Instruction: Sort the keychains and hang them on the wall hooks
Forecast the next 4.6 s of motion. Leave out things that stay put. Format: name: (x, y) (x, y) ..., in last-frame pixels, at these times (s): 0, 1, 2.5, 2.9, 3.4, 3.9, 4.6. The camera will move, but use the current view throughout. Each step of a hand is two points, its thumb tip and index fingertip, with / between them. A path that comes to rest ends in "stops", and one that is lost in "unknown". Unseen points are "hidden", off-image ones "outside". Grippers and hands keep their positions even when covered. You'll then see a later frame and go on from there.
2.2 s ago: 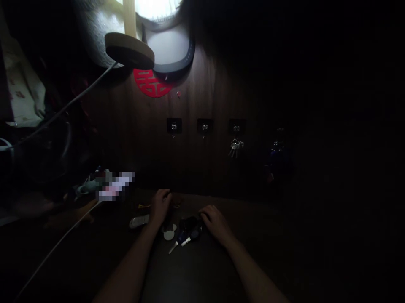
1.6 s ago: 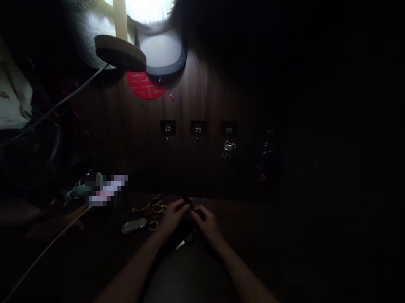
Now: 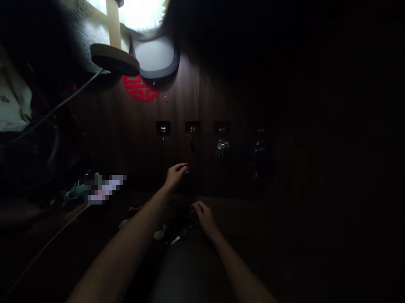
key with blue-black fob: (168, 239) (168, 239) (174, 222) (175, 220) stops
left hand: (188, 166)/(188, 165) (168, 222)/(177, 218) (175, 209)/(178, 214) (172, 207)/(179, 210) (177, 216)/(180, 209) (171, 209)/(174, 205) (175, 212)/(178, 212)
right hand: (194, 203)/(190, 209) (190, 212)/(188, 218) (181, 219)/(178, 217) (182, 214)/(184, 218) (182, 212)/(183, 216) stops

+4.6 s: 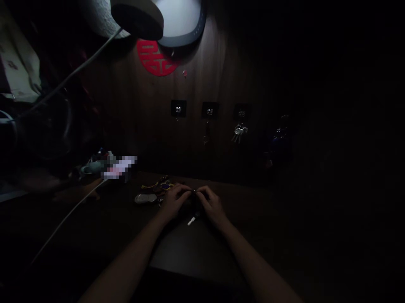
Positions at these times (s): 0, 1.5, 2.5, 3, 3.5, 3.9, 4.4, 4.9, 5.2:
key with blue-black fob: (191, 197) (176, 131) stops
black-headed silver key: (195, 216) (195, 216) (195, 216) (195, 216) (202, 207) (197, 203) (193, 200) (195, 200) (195, 204)
left hand: (190, 192)/(192, 192) (175, 120)/(174, 119) (180, 153)/(172, 143) (198, 199)/(196, 185) (201, 215)/(205, 204) (193, 204)/(197, 202) (190, 191)/(191, 190) (194, 189)/(199, 190) (193, 188)/(201, 191)
right hand: (198, 192)/(196, 195) (211, 188)/(208, 182) (210, 188)/(207, 183) (210, 188)/(208, 183) (209, 190)/(207, 185) (205, 194)/(201, 190) (196, 200)/(193, 192) (205, 188)/(205, 188) (204, 188)/(205, 189)

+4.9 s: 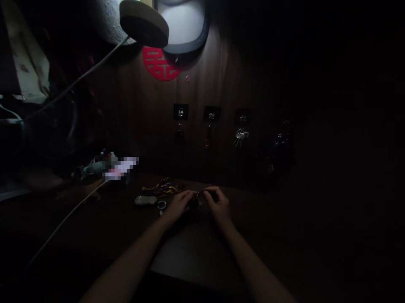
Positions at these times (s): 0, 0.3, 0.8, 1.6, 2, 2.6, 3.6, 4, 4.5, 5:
black-headed silver key: (195, 203) (196, 208) (199, 206) (181, 189) (177, 149) (180, 138) stops
yellow loop keychain with blue tag: (173, 189) (173, 189) (173, 189) (173, 189) (173, 189) (173, 189) (173, 189) (173, 189) (173, 189) (189, 200)
left hand: (194, 192)/(199, 194) (194, 191)/(201, 195) (201, 205)/(201, 199) (185, 178)/(185, 180) (180, 140)/(180, 142) (181, 128)/(181, 130) (163, 160)/(169, 164) (165, 187)/(169, 182) (171, 196)/(175, 189) (188, 201)/(186, 200)
right hand: (205, 192)/(205, 192) (205, 192)/(205, 193) (202, 193)/(206, 201) (206, 191)/(205, 197) (206, 193)/(204, 198) (204, 193)/(204, 199) (203, 195)/(202, 199) (202, 195)/(202, 199) (202, 195)/(201, 200) (195, 202)/(195, 202)

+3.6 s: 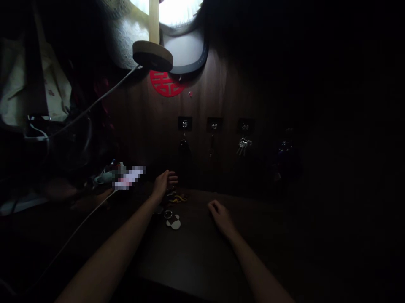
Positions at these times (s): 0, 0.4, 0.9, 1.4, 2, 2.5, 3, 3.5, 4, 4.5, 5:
yellow loop keychain with blue tag: (178, 199) (178, 199) (178, 199) (194, 210) (201, 207) (204, 213) (213, 207) (222, 210) (214, 153) (215, 139) (213, 145)
left hand: (169, 170)/(174, 174) (171, 197)/(175, 191) (177, 206)/(181, 198) (194, 210)/(192, 210) (189, 208)/(193, 206) (193, 215)/(199, 209) (209, 205)/(210, 209) (218, 205)/(214, 206) (211, 154)/(210, 155) (213, 139)/(212, 139) (211, 149)/(211, 148)
right hand: (209, 204)/(208, 209) (208, 204)/(208, 209) (208, 204)/(207, 209) (201, 212)/(201, 211) (208, 202)/(210, 203) (208, 200)/(209, 202) (211, 201)/(211, 202) (222, 195)/(218, 196) (227, 193)/(219, 194) (223, 194)/(216, 197) (221, 194)/(214, 197)

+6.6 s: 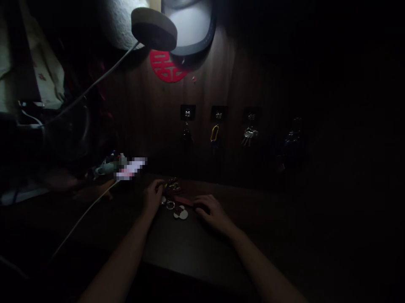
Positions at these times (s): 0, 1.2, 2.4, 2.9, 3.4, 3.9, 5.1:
red cord keychain: (180, 199) (196, 201) (200, 205) (214, 184) (220, 140) (217, 134) (216, 138)
left hand: (162, 185)/(166, 182) (184, 205)/(188, 205) (184, 193)/(185, 189) (180, 194)/(183, 191) stops
right hand: (197, 209)/(192, 205) (220, 196)/(218, 198) (206, 194)/(204, 197) (218, 175)/(217, 173) (221, 130)/(220, 129) (222, 128)/(215, 125) (219, 182)/(216, 168)

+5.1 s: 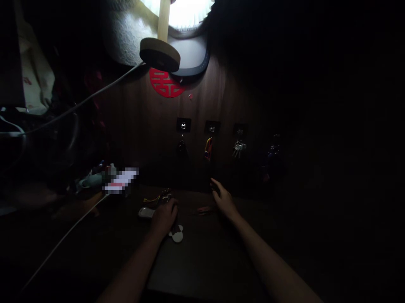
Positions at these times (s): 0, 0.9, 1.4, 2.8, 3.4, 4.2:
white mouse-shaped keychain: (177, 235) (177, 235) (177, 235) (183, 220) (180, 224) (177, 234)
left hand: (176, 207)/(179, 205) (172, 206)/(173, 200) (184, 215)/(183, 215) (188, 216)/(190, 210) (188, 209)/(189, 205) (182, 198)/(185, 199)
right hand: (214, 192)/(210, 178) (213, 208)/(206, 201) (209, 210)/(201, 203) (194, 204)/(194, 209) (198, 201)/(186, 201) (207, 197)/(201, 195)

